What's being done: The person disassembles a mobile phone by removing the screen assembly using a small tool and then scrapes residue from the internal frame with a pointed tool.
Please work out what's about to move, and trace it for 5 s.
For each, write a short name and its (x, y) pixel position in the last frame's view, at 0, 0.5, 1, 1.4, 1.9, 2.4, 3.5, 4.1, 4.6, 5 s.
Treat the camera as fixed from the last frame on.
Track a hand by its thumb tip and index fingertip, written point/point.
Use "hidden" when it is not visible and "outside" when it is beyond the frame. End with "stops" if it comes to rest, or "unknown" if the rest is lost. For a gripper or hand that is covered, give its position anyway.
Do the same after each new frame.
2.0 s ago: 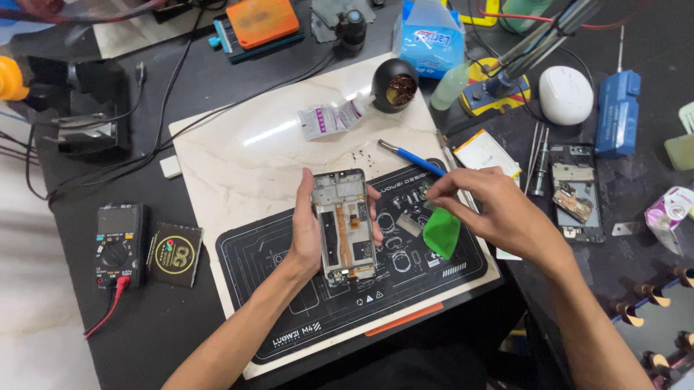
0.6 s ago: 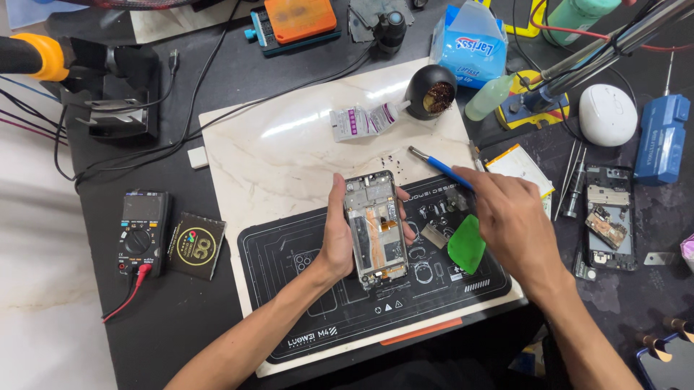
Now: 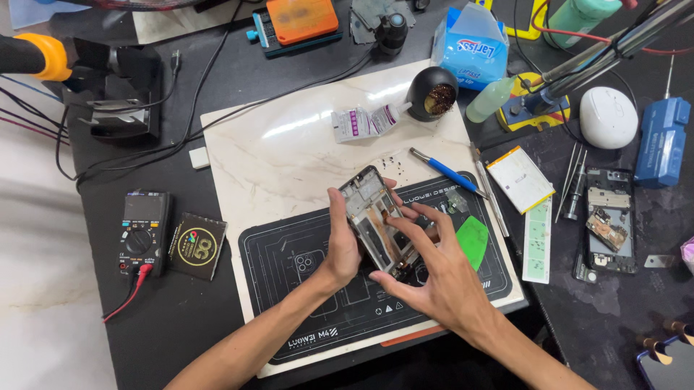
black phone screen assembly: (380, 222) (403, 209) (431, 211) (435, 211) (418, 215) (422, 230) (420, 238) (533, 264) (538, 274) (513, 254)
phone back housing with circuit board: (609, 220) (609, 220) (609, 220) (609, 220) (609, 220) (609, 220) (609, 220) (617, 216) (634, 222) (668, 223)
left hand: (326, 191)/(394, 185) (372, 203)/(393, 169) (404, 220)/(403, 184) (407, 223)/(406, 189) (426, 237)/(405, 173) (438, 252)/(408, 158) (439, 254)/(419, 168) (553, 282)/(542, 197) (563, 288)/(551, 204) (536, 267)/(518, 187)
right hand: (374, 283)/(392, 221) (419, 264)/(406, 213) (469, 236)/(414, 217) (473, 234)/(418, 216) (425, 269)/(421, 221) (498, 248)/(501, 224) (467, 264)/(453, 235) (604, 267)/(675, 242) (621, 279)/(674, 235) (612, 269)/(659, 276)

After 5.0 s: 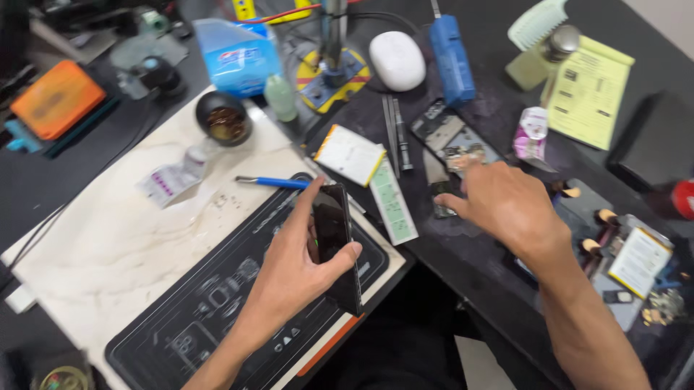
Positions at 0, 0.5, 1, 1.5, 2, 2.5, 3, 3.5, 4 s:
black phone screen assembly: (337, 244) (231, 274) (259, 287) (247, 299) (268, 286) (269, 289) (251, 307) (228, 296) (224, 296)
flat black metal pry tool: (439, 184) (441, 180) (419, 213) (304, 228) (315, 202) (309, 221) (327, 225) (327, 247) (313, 265)
phone back housing with circuit board: (455, 146) (425, 166) stops
left hand: (355, 249)/(320, 178) (253, 270)/(179, 237) (275, 278)/(217, 242) (283, 366)/(233, 249) (308, 341)/(255, 254) (312, 336)/(252, 260) (274, 297)/(246, 278) (219, 270)/(224, 243) (204, 273)/(230, 252)
right hand: (443, 201)/(479, 188) (438, 214)/(476, 210) (420, 243)/(438, 214) (316, 234)/(312, 216) (292, 222)/(292, 215) (274, 242)/(270, 228) (286, 239)/(290, 231) (282, 243)/(277, 228) (268, 263)/(263, 250)

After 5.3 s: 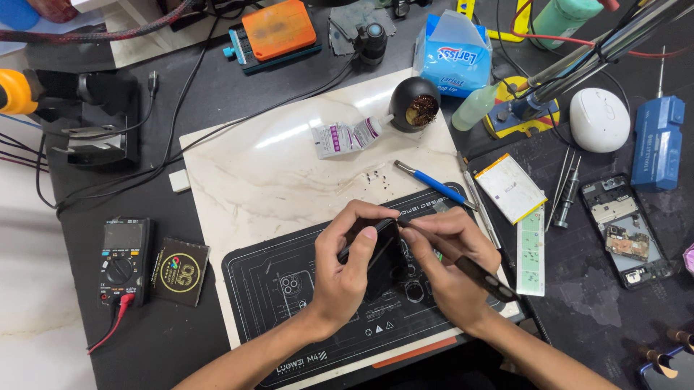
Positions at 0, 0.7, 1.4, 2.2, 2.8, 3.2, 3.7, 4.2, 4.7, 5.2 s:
black phone screen assembly: (380, 258) (378, 261) (370, 251) (354, 242) (366, 259) (377, 262) (379, 264) (380, 265) (374, 264) (369, 260)
flat black metal pry tool: (461, 262) (453, 271) (445, 266) (475, 245) (484, 257) (468, 266) (466, 264) (464, 275) (453, 275) (452, 280)
left hand: (372, 228)/(391, 220) (369, 239)/(385, 225) (344, 217)/(372, 208) (301, 171)/(346, 179) (336, 199)/(374, 207) (354, 220)/(388, 220) (356, 226)/(390, 225) (359, 236)/(388, 228) (346, 229)/(379, 222) (329, 214)/(370, 213)
right hand: (412, 236)/(417, 223) (405, 241)/(410, 232) (398, 240)/(404, 237) (421, 235)/(425, 232) (425, 236)/(429, 227) (414, 237)/(420, 229) (416, 235)/(420, 226) (409, 241)/(416, 233) (403, 249)/(408, 249) (404, 266)/(408, 265)

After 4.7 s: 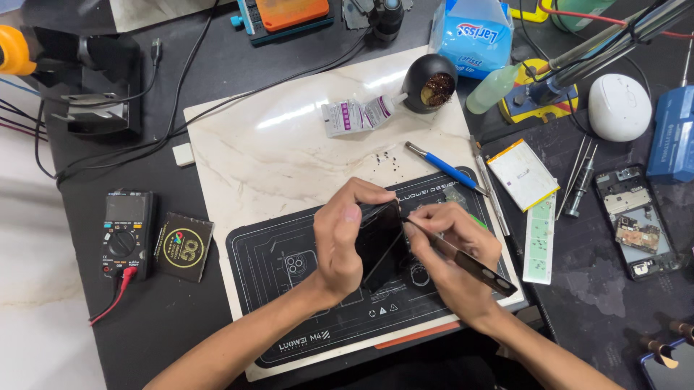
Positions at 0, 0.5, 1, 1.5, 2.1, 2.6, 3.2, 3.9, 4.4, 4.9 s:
flat black metal pry tool: (461, 258) (458, 264) (504, 256) (488, 259) (481, 270) (469, 268) (463, 273) (491, 258) (486, 259) (483, 275)
left hand: (354, 207)/(387, 202) (337, 191)/(378, 192) (361, 214)/(402, 205) (364, 226)/(402, 215) (369, 229)/(400, 217) (365, 224)/(395, 216) (357, 217)/(388, 208) (363, 236)/(399, 217) (367, 238)/(396, 218) (371, 237)/(399, 224)
right hand: (411, 230)/(415, 230) (410, 248)/(414, 247) (441, 227)/(445, 217) (427, 230)/(434, 220) (426, 232)/(434, 222) (417, 234)/(425, 229) (412, 249)/(416, 249) (432, 231)/(435, 221) (425, 234)/(429, 221) (421, 234)/(430, 225)

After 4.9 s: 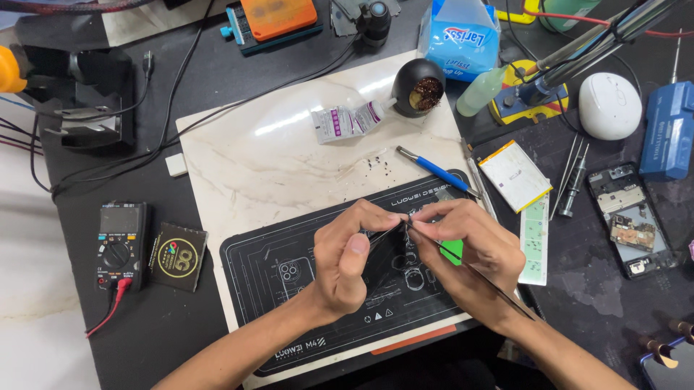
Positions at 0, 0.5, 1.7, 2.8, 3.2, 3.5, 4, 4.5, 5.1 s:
black phone screen assembly: (382, 255) (379, 254) (363, 259) (370, 252) (379, 249) (380, 247) (381, 248) stops
flat black metal pry tool: (475, 273) (464, 269) (487, 248) (479, 259) (476, 258) (475, 258) (472, 262) stops
left hand: (363, 237)/(390, 224) (355, 227)/(383, 221) (375, 177)/(388, 223) (385, 276)/(361, 215) (403, 274)/(370, 215) stops
right hand: (413, 234)/(422, 224) (411, 242)/(421, 241) (440, 241)/(439, 232) (436, 248)/(434, 237) (435, 246)/(434, 237) (434, 248)/(433, 239) (432, 248)/(432, 240) (428, 244)/(427, 236) (428, 241)/(427, 234)

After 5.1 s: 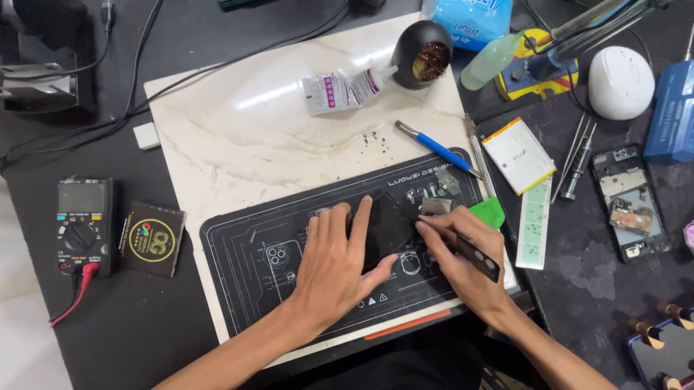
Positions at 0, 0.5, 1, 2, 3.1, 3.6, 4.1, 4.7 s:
black phone screen assembly: (373, 236) (373, 230) (372, 231) (370, 233) (375, 198) (371, 197) (361, 194) (352, 202)
flat black metal pry tool: (460, 248) (462, 242) (459, 241) (457, 231) (502, 198) (493, 202) (470, 218) (453, 226)
left hand: (393, 261)/(363, 199) (392, 256)/(360, 196) (392, 257)/(360, 197) (388, 258)/(357, 199) (400, 219)/(381, 160) (402, 212)/(380, 161) (395, 206)/(366, 156) (360, 203)/(352, 176)
right hand: (420, 225)/(418, 216) (423, 226)/(422, 218) (422, 226)/(419, 221) (419, 226)/(416, 222) (436, 195)/(435, 181) (429, 192)/(428, 173) (418, 190)/(421, 176) (403, 187)/(410, 180)

